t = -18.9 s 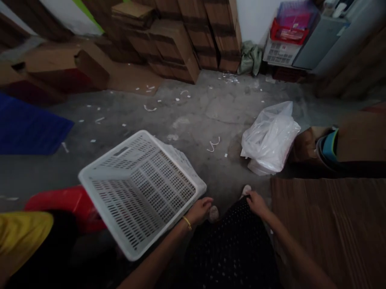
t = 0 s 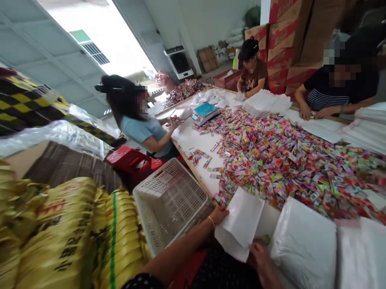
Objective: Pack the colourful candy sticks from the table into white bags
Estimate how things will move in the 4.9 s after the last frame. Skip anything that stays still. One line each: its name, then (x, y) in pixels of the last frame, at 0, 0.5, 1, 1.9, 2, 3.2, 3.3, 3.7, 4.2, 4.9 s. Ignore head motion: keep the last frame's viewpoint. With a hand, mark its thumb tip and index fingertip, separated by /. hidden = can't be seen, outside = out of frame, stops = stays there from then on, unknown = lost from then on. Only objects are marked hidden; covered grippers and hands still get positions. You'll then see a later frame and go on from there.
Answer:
thin bundle of white bags: (241, 222) (244, 211) (242, 216) (239, 215) (238, 215) (241, 227) (241, 229) (241, 227) (248, 222) (247, 225)
left hand: (235, 212)/(227, 214) (229, 205)/(228, 206) (228, 210)/(228, 204) (242, 250)/(243, 246) (236, 250)/(236, 250) unknown

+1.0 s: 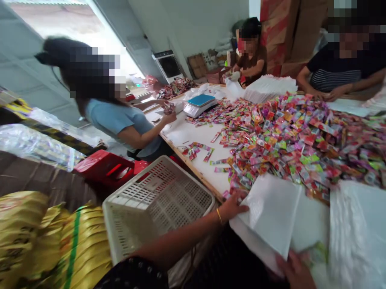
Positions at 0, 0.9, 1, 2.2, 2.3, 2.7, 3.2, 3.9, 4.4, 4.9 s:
thin bundle of white bags: (271, 215) (272, 211) (270, 212) (279, 232) (278, 235) (279, 231) (287, 222) (289, 226) hidden hidden
left hand: (249, 209)/(247, 200) (291, 271)/(290, 264) (285, 275)/(282, 273) unknown

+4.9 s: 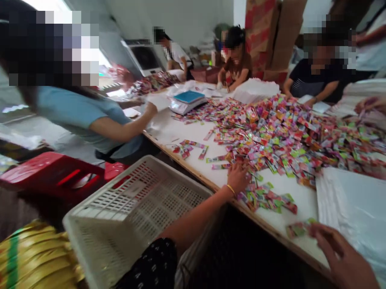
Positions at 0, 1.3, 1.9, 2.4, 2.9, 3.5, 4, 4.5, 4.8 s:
bunch of green candy sticks: hidden (262, 201) (269, 192) (261, 190) (266, 192) (238, 177) (234, 174) stops
dark pink candy stick: hidden hidden (289, 200) (289, 201) (278, 205) hidden hidden hidden hidden
pink candy stick: hidden hidden hidden (290, 189) (290, 189) (281, 187) hidden hidden hidden
left hand: (251, 179)/(251, 170) (272, 185)/(270, 180) (265, 202)/(262, 188) (265, 192)/(272, 191) (272, 203)/(267, 197) (246, 179)/(244, 179) (244, 178)/(242, 179) (241, 177)/(241, 180) (241, 177)/(241, 180)
right hand: (319, 238)/(314, 232) (296, 214)/(286, 205) (286, 203)/(288, 196) (285, 200)/(288, 195) (280, 215)/(277, 204) (287, 196)/(283, 194) (279, 158)/(281, 155) (280, 174)/(283, 173) (262, 165)/(267, 170)

